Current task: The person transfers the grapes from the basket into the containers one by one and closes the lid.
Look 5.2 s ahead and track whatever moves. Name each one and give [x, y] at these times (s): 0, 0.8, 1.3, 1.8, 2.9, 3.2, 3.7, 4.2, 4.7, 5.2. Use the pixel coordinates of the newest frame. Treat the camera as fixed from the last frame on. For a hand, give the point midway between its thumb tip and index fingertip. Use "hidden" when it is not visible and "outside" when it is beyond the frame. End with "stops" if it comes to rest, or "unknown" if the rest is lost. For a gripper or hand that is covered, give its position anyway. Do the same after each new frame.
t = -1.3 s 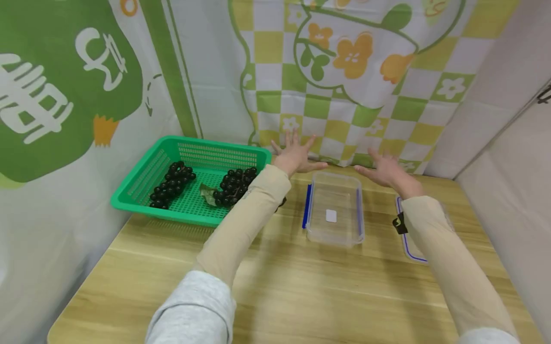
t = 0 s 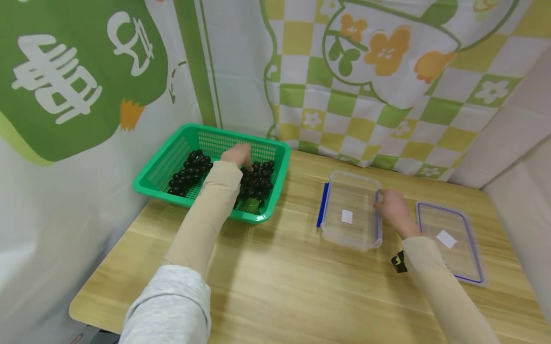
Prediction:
dark grape bunch with green leaves: [256, 183] [258, 185] [253, 180] [256, 181] [254, 171] [256, 163] [270, 158] [297, 159] [331, 172] [360, 188]
left hand: [245, 167] [249, 169] [238, 161] [242, 170] [243, 153] [244, 146] [257, 139] [283, 140] [318, 150] [348, 166]

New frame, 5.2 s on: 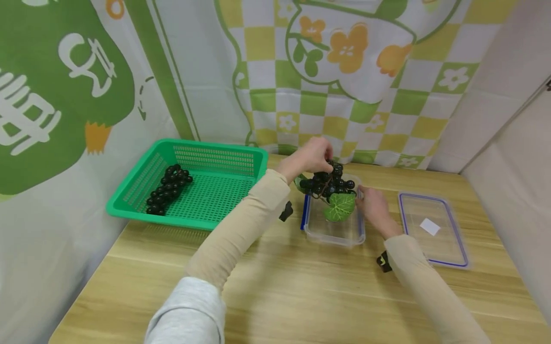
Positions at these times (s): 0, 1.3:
dark grape bunch with green leaves: [330, 187] [338, 201]
left hand: [322, 165] [335, 182]

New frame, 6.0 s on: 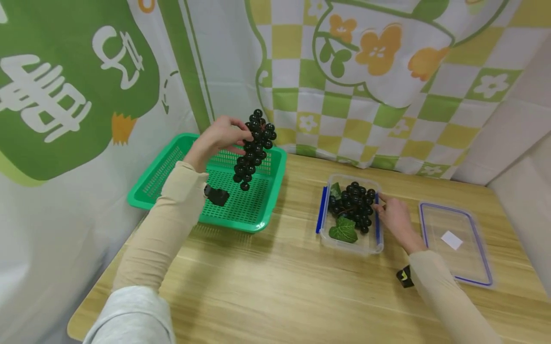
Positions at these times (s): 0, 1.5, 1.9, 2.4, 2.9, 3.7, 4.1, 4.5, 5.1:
long dark grape bunch: [254, 148] [356, 205] [343, 209] [349, 209] [351, 209] [361, 215] [366, 218] [362, 215] [354, 219]
left hand: [245, 139] [342, 195] [332, 203] [341, 205] [338, 203] [349, 223] [351, 226] [348, 224] [321, 198]

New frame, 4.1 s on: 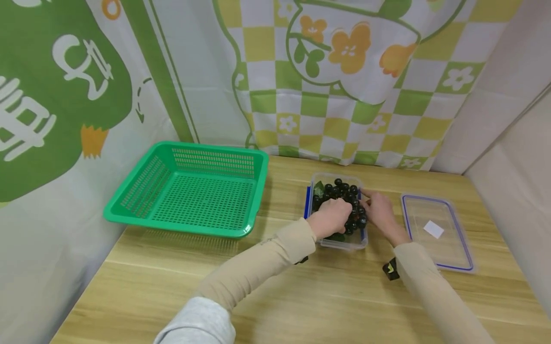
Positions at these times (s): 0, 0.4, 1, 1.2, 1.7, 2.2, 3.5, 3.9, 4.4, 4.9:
long dark grape bunch: [349, 215] [344, 213] [337, 216] stops
clear lid with blue rim: [436, 231] [436, 231] [436, 231] [436, 231] [436, 231] [436, 231] [419, 212] [400, 198] [369, 197] [356, 194]
left hand: [335, 224] [331, 222] [304, 198] [304, 198] [305, 198] [305, 197] [305, 197] [305, 197] [305, 197] [310, 180]
right hand: [352, 194] [351, 193] [351, 193] [350, 193] [401, 204] [459, 228] [440, 211] [421, 197] [392, 192] [379, 189]

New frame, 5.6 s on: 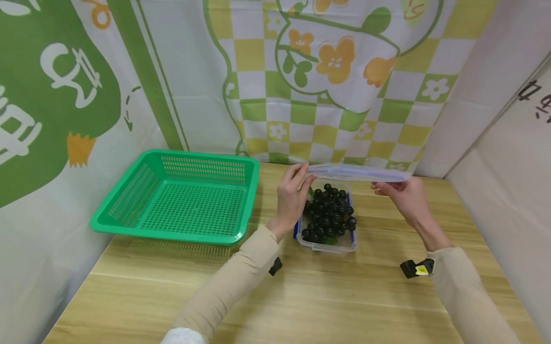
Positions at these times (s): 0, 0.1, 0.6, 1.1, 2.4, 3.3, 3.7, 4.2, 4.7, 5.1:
clear lid with blue rim: [357, 172] [358, 165] [355, 160] [343, 187] [328, 210] [326, 214] stops
left hand: [305, 169] [307, 167] [310, 167] [309, 191] [298, 204] stops
right hand: [365, 180] [366, 180] [371, 172] [357, 193] [340, 207] [342, 213] [340, 214] stops

